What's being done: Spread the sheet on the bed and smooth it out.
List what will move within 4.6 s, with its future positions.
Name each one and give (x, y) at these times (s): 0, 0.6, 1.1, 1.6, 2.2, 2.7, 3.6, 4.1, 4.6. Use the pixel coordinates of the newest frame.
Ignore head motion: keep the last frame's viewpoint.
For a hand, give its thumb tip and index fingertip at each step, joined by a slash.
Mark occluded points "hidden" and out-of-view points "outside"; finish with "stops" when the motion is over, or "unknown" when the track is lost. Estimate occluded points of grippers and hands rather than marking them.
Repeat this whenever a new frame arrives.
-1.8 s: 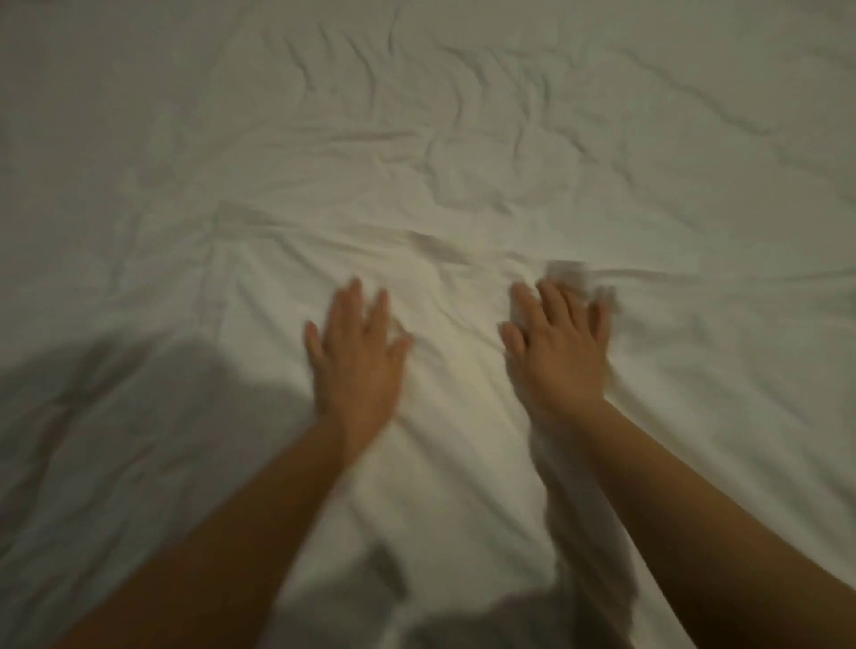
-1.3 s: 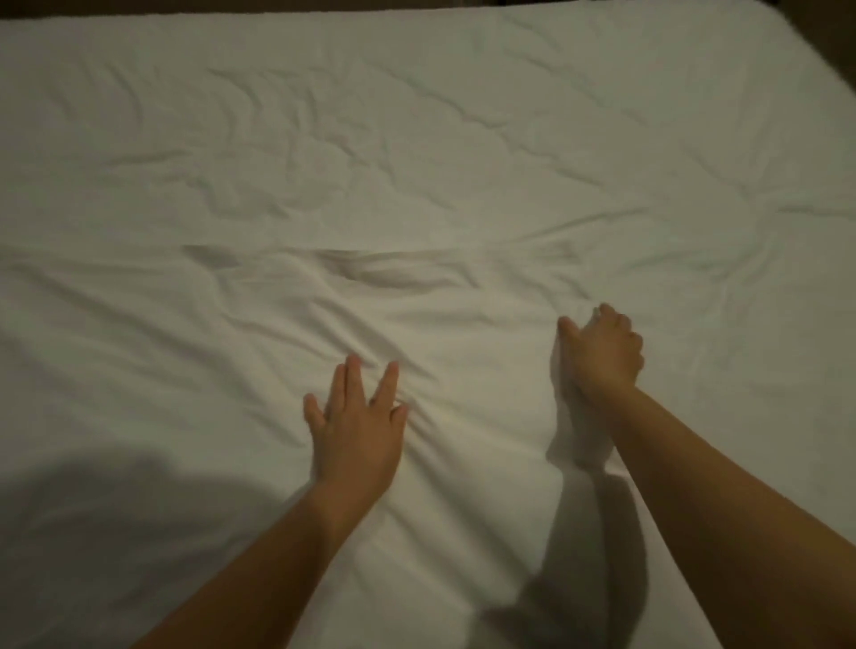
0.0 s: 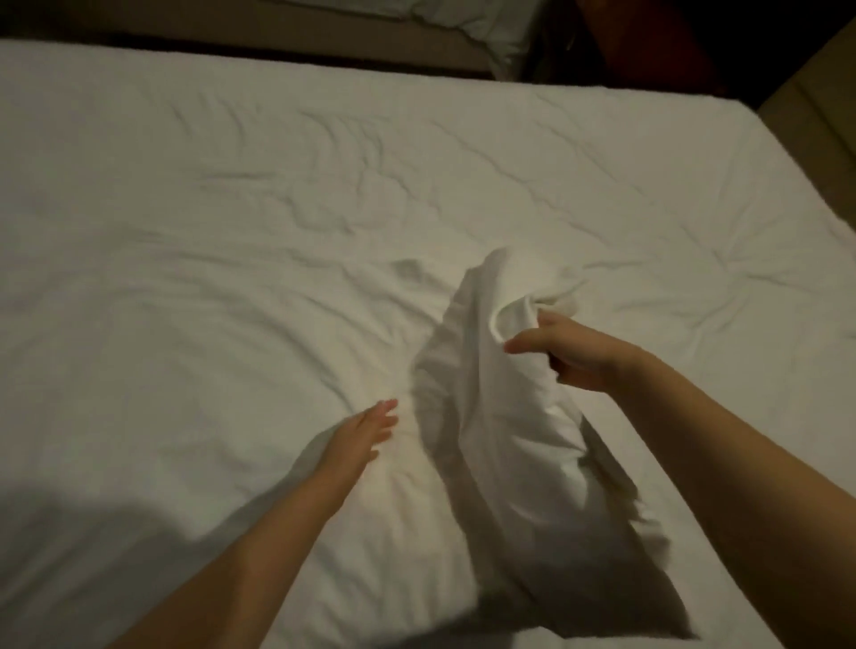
white bed sheet: (455, 442) (296, 405) (297, 415) (282, 406) (285, 533) (272, 613) (296, 566) (300, 561) (275, 534)
left hand: (384, 403)/(398, 398) (20, 442)/(77, 452) (40, 501)/(39, 486) (41, 568)/outside outside outside (188, 560)/(206, 512) (83, 588)/(25, 544) outside
right hand: (499, 347)/(492, 341) (35, 379)/(65, 349) (214, 412)/(222, 377) (272, 573)/(354, 520) outside outside (241, 528)/(257, 479) (328, 525)/(373, 464) (315, 559)/(347, 466)

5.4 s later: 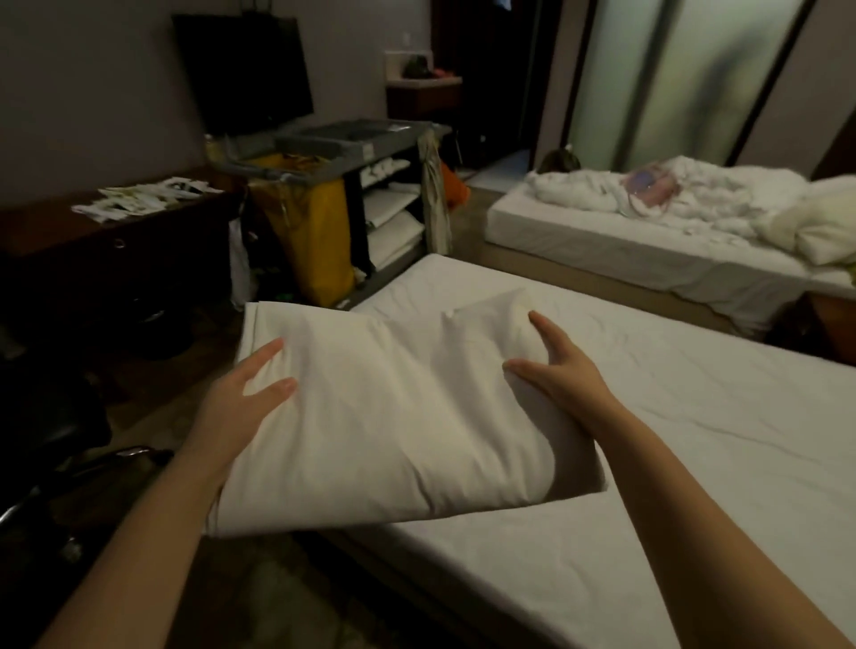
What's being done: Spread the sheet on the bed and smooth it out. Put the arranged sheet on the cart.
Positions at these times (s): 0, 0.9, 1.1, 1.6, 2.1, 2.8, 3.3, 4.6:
white bed sheet: (408, 415) (93, 314) (73, 286) (135, 222) (258, 173) (358, 119) (393, 119) (446, 171)
left hand: (294, 372)/(282, 333) outside outside (87, 208)/(86, 198) (238, 161)/(238, 152) (339, 105)/(337, 97) (371, 104)/(369, 96) (426, 175)/(418, 174)
right hand: (505, 359)/(528, 307) (159, 272)/(178, 247) (131, 248)/(147, 227) (181, 203)/(198, 189) (293, 165)/(307, 152) (380, 109)/(387, 95) (406, 103)/(408, 92) (445, 163)/(439, 160)

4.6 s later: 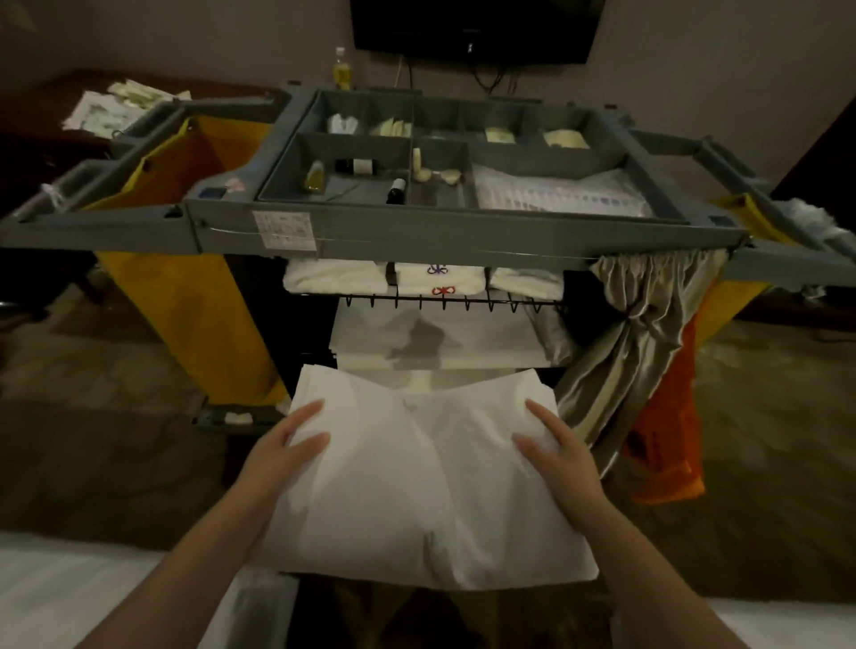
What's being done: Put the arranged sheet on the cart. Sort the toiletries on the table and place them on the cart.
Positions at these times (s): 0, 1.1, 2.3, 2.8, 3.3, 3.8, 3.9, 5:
white bed sheet: (428, 482) (444, 354) (439, 324) (441, 328) (434, 331) (434, 331) (434, 331) hidden
left hand: (327, 434)/(323, 402) (381, 338)/(375, 319) (382, 345)/(374, 326) (385, 354)/(381, 340) (383, 387)/(387, 375) (291, 517)/(298, 514) (275, 509)/(284, 507) outside
right hand: (515, 431)/(526, 397) (510, 334)/(518, 315) (491, 343)/(496, 331) (495, 345)/(496, 327) (473, 364)/(465, 356) (430, 439)/(427, 442) (414, 439)/(412, 447) outside

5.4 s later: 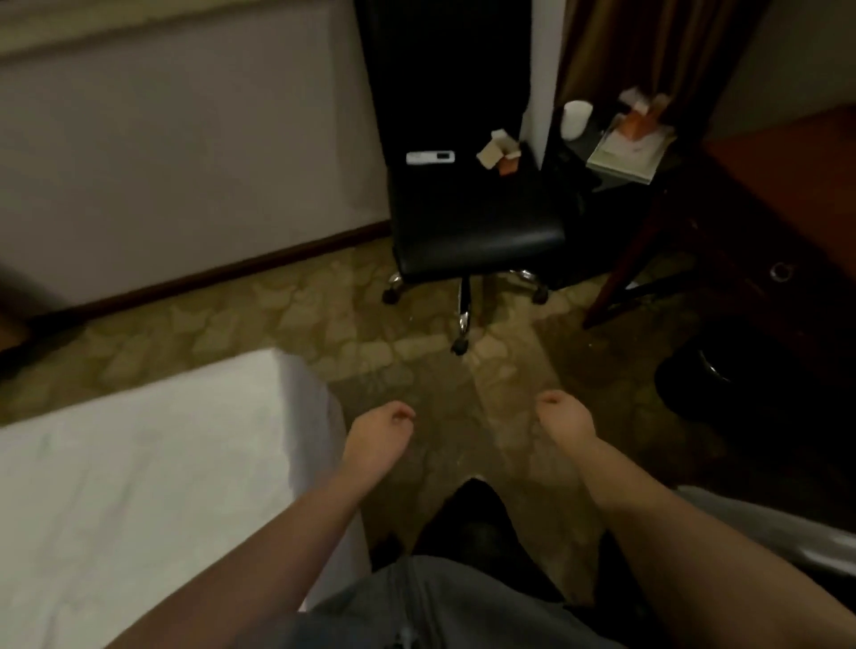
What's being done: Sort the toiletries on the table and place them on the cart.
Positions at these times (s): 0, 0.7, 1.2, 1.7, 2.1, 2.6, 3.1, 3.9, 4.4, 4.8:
flat frosted sachet: hidden hidden outside outside outside outside outside (824, 491) hidden hidden
left hand: (402, 418)/(415, 416) (750, 173)/(756, 181) outside outside outside outside outside outside unknown
right hand: (540, 406)/(534, 403) outside outside outside outside outside outside outside unknown

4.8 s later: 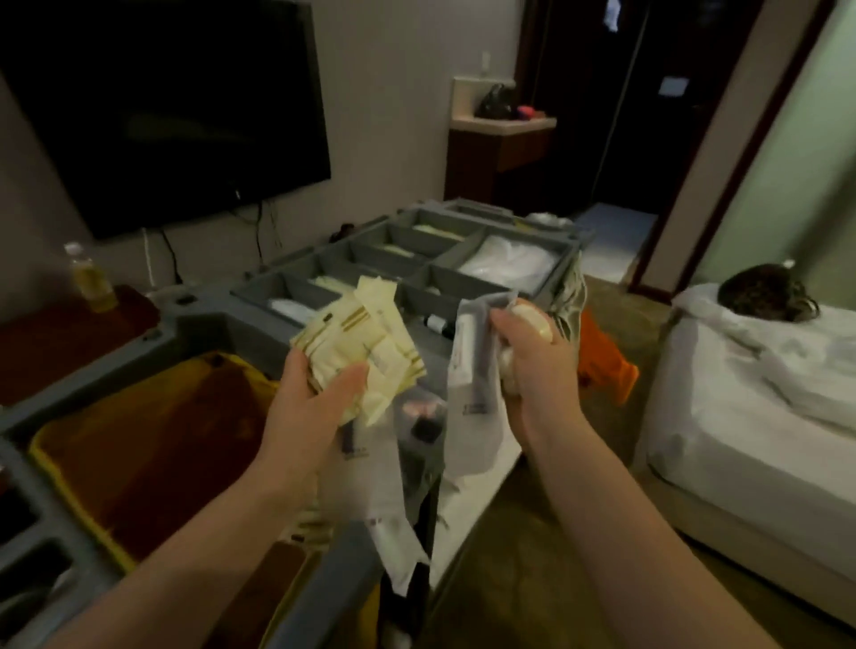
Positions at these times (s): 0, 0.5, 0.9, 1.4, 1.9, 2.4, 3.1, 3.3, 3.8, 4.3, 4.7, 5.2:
bunch of yellow and white toiletry packets: (361, 359) (383, 258) (380, 243) (371, 250) (401, 257) (406, 282) (421, 280) stops
long frosted razor packet: (473, 385) (447, 268) (404, 239) (381, 280) (393, 267) stops
small round white soaps: (528, 324) (489, 209) (421, 184) (402, 230) (470, 195) (488, 236) (504, 255) (509, 251) (519, 247) stops
flat frosted sachet: (364, 468) (410, 323) (406, 295) (405, 297) (439, 297) (438, 323) (451, 322) stops
left hand: (358, 362)/(337, 326) (371, 264)/(347, 252) (370, 253)/(343, 246) (364, 262)/(334, 257) (398, 262)/(357, 272) (399, 288)/(369, 294) (412, 288)/(389, 285) (412, 288)/(387, 286) (412, 286)/(388, 283) (410, 287)/(387, 284) (408, 287)/(391, 281) (404, 287)/(384, 282)
right hand: (491, 313)/(498, 304) (452, 222)/(448, 217) (381, 209)/(378, 207) (358, 260)/(358, 269) (404, 232)/(399, 238) (443, 287)/(432, 286) (454, 302)/(439, 295) (458, 300)/(441, 286) (443, 285)/(426, 278) (448, 309)/(423, 289) (432, 299)/(413, 286) (435, 287)/(430, 288)

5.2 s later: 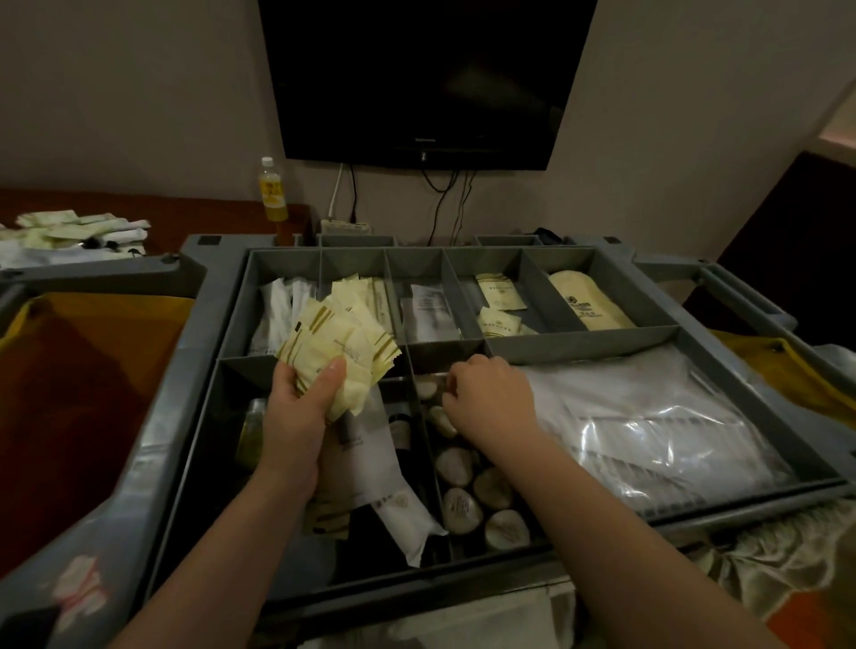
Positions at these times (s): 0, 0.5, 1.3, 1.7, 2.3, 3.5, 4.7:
bunch of yellow and white toiletry packets: (340, 359) (349, 359) (367, 330) (440, 270) (471, 282) (459, 305) (404, 313)
flat frosted sachet: (358, 458) (367, 465) (374, 445) (446, 363) (489, 357) (485, 356) (438, 284)
left hand: (339, 359)/(322, 335) (363, 364)/(338, 340) (367, 335)/(347, 306) (437, 264)/(419, 247) (473, 274)/(461, 261) (456, 294)/(440, 276) (408, 301)/(340, 263)
right hand: (444, 379)/(449, 373) (389, 348)/(378, 362) (372, 315)/(376, 304) (487, 258)/(491, 240) (477, 272)/(473, 235) (487, 260)/(491, 266) (447, 275)/(449, 274)

